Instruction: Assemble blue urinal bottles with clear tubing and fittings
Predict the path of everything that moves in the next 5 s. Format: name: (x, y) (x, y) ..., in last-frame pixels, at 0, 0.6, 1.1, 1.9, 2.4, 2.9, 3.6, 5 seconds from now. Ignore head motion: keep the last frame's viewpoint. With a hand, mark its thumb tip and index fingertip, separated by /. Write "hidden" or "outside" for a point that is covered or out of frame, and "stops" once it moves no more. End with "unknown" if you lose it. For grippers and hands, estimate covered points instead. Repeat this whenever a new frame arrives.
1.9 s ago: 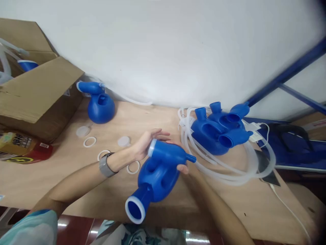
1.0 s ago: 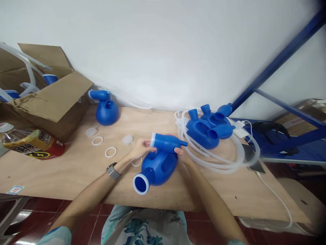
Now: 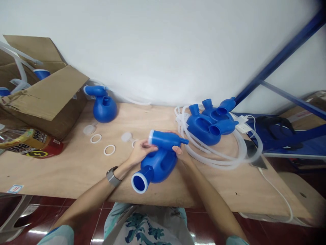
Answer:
blue urinal bottle with funnel: (159, 162) (160, 138) (162, 131) stops
clear corrugated tube with cap: (219, 160) (219, 160) (219, 160) (208, 126) (203, 129) (185, 98) (238, 116) (297, 168)
left hand: (159, 148)/(155, 146) (124, 146)/(126, 140) (135, 162)/(138, 156) (137, 159)/(140, 151) (182, 157)/(181, 136) (179, 139)/(172, 123) (199, 98)/(207, 83) (149, 148)/(147, 137)
right hand: (170, 145)/(166, 135) (170, 127)/(176, 119) (171, 140)/(178, 127) (209, 127)/(206, 123) (205, 133)/(207, 111) (181, 134)/(176, 121) (240, 135)/(242, 137) outside

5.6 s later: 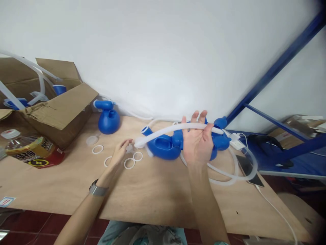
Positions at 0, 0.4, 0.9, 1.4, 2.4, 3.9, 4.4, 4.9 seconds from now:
clear corrugated tube with cap: (201, 127) (181, 143) (187, 163) (184, 163) (190, 162) (189, 167) stops
left hand: (131, 140)/(132, 140) (130, 138)/(133, 138) (128, 125)/(126, 129) (141, 137)/(144, 132) (143, 148)/(148, 140) (153, 145)/(154, 145) stops
right hand: (213, 119)/(206, 113) (182, 139)/(176, 131) (174, 141)/(184, 129) (169, 145)/(175, 134) (172, 145)/(173, 137) (173, 145)/(172, 136) (173, 146)/(176, 135) (173, 147)/(175, 136)

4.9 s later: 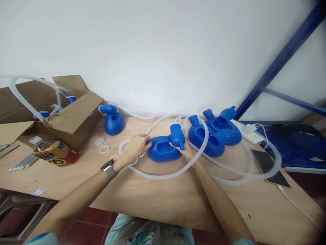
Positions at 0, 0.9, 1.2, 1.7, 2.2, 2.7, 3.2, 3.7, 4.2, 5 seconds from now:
blue urinal bottle with funnel: (165, 148) (165, 149) (164, 149) (165, 142) (163, 140) (162, 141) (162, 140) (162, 140) (163, 141) (166, 144)
clear corrugated tube with cap: (190, 165) (185, 170) (186, 163) (177, 163) (185, 165) (187, 163) (187, 163) (184, 160) stops
left hand: (151, 143)/(150, 144) (156, 125)/(157, 128) (157, 106)/(155, 107) (140, 139)/(147, 144) (163, 154)/(166, 154) (164, 150)/(163, 155) (167, 143)/(165, 153) (164, 142)/(164, 150) (162, 151)/(161, 145) (158, 150)/(154, 150)
right hand: (170, 144)/(174, 133) (173, 144)/(178, 133) (171, 144)/(182, 128) (171, 141)/(187, 129) (166, 141)/(185, 128) (167, 141)/(175, 129) (168, 142)/(174, 131) (167, 141)/(175, 131) (165, 146)/(173, 131) (173, 139)/(175, 134)

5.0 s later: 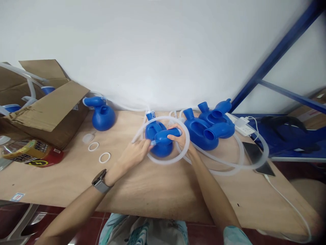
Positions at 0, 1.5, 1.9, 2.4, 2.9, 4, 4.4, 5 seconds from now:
left hand: (151, 146)/(147, 146) (156, 147)/(150, 145) (151, 158)/(153, 152) (148, 146)/(153, 146) (150, 146)/(155, 148) (157, 142)/(157, 154) (156, 142)/(157, 154) (153, 144)/(154, 156)

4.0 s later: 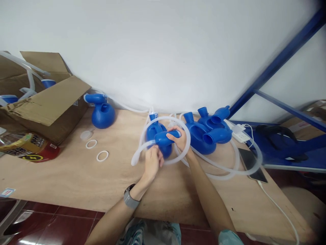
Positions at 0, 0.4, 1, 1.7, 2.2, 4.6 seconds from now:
left hand: (157, 143)/(156, 155) (157, 143)/(156, 155) (154, 145)/(154, 157) (155, 146)/(158, 158) (146, 156)/(147, 161) unknown
right hand: (166, 133)/(169, 132) (165, 134)/(169, 132) (165, 134)/(168, 132) (166, 134)/(169, 132) (174, 129)/(174, 130) (144, 155)/(144, 147)

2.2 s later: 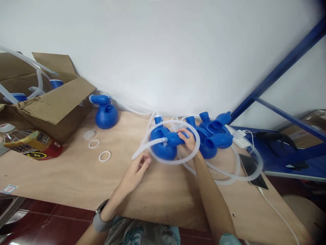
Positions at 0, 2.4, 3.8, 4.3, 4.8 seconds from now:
blue urinal bottle with funnel: (165, 143) hidden (131, 134) (128, 121) (127, 121)
clear corrugated tube with cap: (188, 158) hidden (134, 144) (133, 127) (132, 127)
right hand: (177, 132)/(177, 133) (146, 156)/(146, 148) (151, 156)/(150, 148) (151, 156)/(150, 149) (156, 138)/(157, 131)

